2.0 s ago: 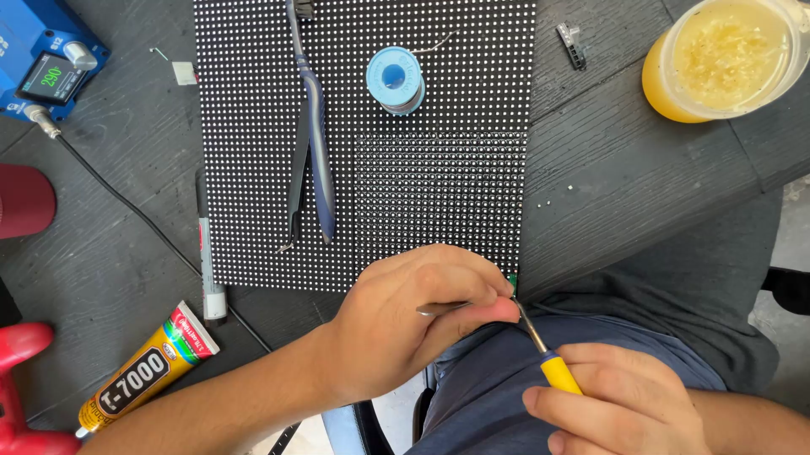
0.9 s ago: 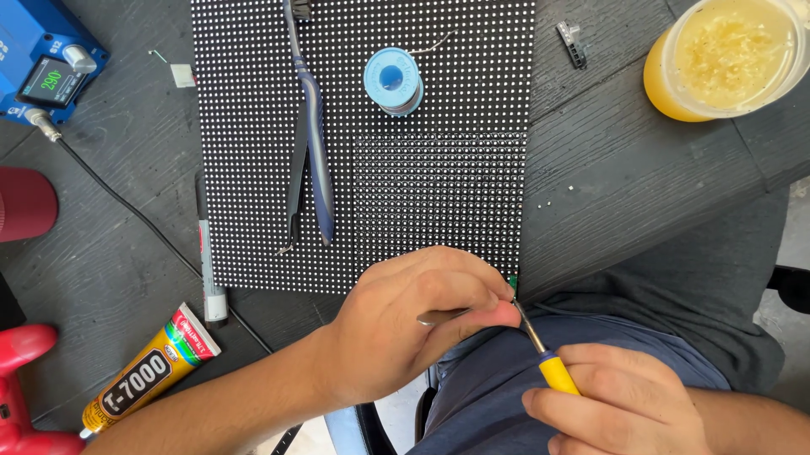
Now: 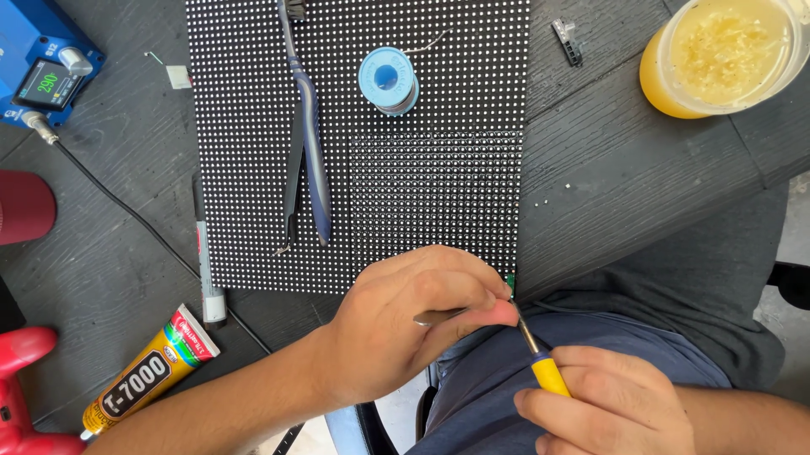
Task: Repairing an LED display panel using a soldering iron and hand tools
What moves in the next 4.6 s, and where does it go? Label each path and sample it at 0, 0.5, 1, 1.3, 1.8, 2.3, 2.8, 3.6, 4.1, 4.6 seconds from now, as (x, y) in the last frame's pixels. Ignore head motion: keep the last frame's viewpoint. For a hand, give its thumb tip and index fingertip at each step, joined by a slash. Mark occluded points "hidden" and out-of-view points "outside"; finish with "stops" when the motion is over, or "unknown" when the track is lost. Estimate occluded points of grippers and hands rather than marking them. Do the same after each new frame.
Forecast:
yellow and blue soldering iron: (549, 377) (548, 377) (548, 379) (549, 379) (548, 376) (548, 376) (546, 375) (560, 370) (572, 362) (569, 364)
right hand: (536, 434)/(532, 401) (535, 431)/(538, 405) (541, 436)/(533, 403) (542, 438)/(534, 404) (535, 433)/(531, 400) (534, 432)/(535, 405) (537, 431)/(538, 426) (566, 437)/(577, 440) (599, 443)/(594, 436) (578, 441)/(590, 433)

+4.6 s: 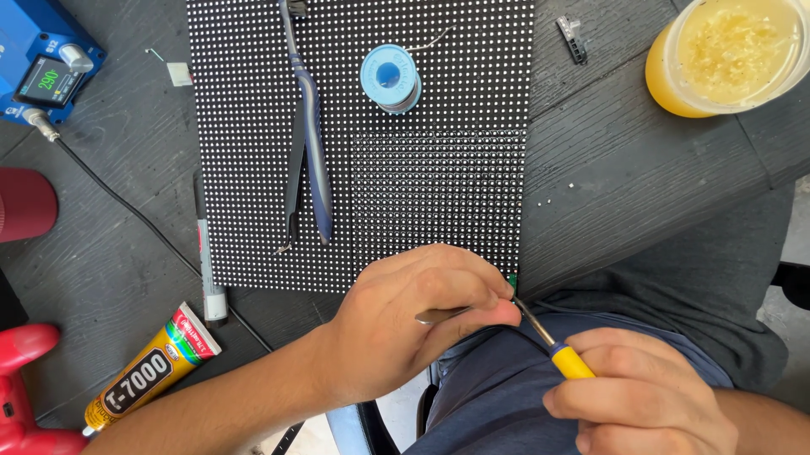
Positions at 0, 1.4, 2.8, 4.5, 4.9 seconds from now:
silver tweezers: (459, 308) (460, 309) (460, 310) (272, 58) (270, 87)
left hand: (509, 324)/(490, 307) (511, 322)/(488, 306) (512, 323)/(488, 307) (286, 109)/(259, 50) (316, 173)/(317, 130)

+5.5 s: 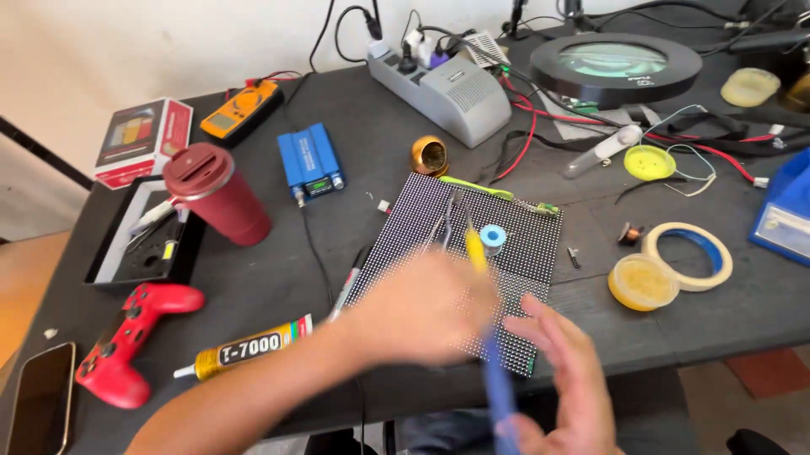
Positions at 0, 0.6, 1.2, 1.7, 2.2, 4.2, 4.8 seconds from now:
yellow and blue soldering iron: (482, 284) (423, 138) (429, 138) (734, 367) outside outside outside
left hand: (488, 317)/(460, 327) (440, 143)/(438, 143) (458, 140)/(457, 143) (769, 434)/(799, 413) (576, 366)/(579, 322) (538, 345)/(528, 320) (544, 351)/(529, 316)
right hand: (508, 431)/(546, 322) (668, 362)/(645, 361) (704, 379)/(677, 372) (740, 393)/(747, 373) outside unknown

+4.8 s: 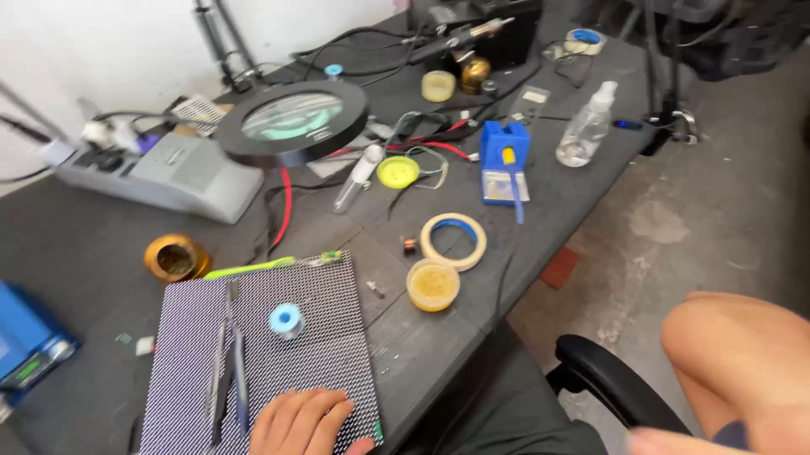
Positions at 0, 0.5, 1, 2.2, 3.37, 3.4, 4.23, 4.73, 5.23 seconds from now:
left hand: (370, 441)/(348, 403) (373, 432)/(349, 399) (361, 427)/(341, 396) (372, 419)/(348, 391) stops

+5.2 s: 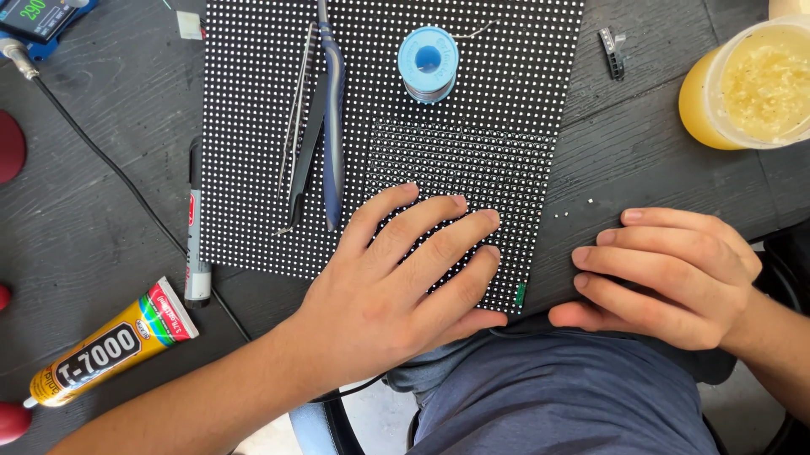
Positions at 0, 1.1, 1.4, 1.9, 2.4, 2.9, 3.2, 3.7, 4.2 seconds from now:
black tweezers: (306, 152) (306, 152) (305, 152) (303, 153) (255, 142) (410, 246) (372, 211) (458, 216) (460, 239)
tiny white LED chip: (590, 201) (590, 201) (590, 201) (590, 201) (590, 201) (575, 203) (583, 222) (555, 219) (549, 226)
left hand: (514, 311)/(483, 259) (483, 325)/(460, 254) (290, 171)/(245, 136) (268, 222)/(245, 146) (207, 233)/(186, 208) (404, 322)/(391, 297) (352, 252)/(359, 247) (457, 265)/(483, 231) (482, 257)/(471, 232)
right hand: (552, 313)/(580, 278) (550, 333)/(573, 284) (557, 359)/(573, 283) (557, 351)/(560, 285) (611, 240)/(616, 227) (579, 215)/(591, 216) (617, 240)/(616, 246) (564, 240)/(664, 190) (555, 233)/(680, 177)

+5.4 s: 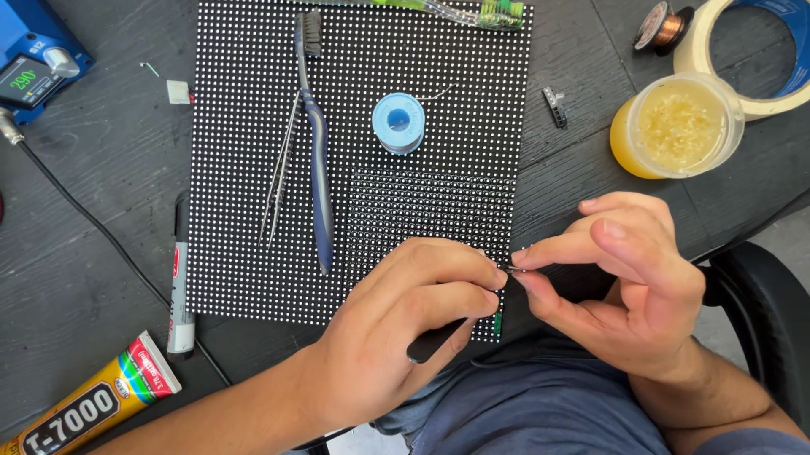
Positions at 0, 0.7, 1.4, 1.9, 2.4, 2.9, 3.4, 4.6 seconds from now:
black tweezers: (456, 321) (434, 323) (450, 358) (454, 373) (442, 369) stops
tiny white LED chip: (519, 269) (508, 288) (510, 307) (515, 308) (511, 308) stops
left hand: (481, 312)/(488, 303) (451, 317)/(466, 310) (474, 342)/(484, 338) (466, 354)/(493, 347) (470, 350)/(476, 345) (469, 348)/(480, 343) (456, 349)/(484, 341) (461, 351)/(481, 343)
right hand: (524, 272)/(604, 226) (533, 303)/(564, 257) (501, 354)/(515, 276) (515, 304)/(510, 296) (507, 303)/(512, 296) (507, 308)/(510, 296) (508, 304)/(509, 296) (506, 312)/(514, 293)

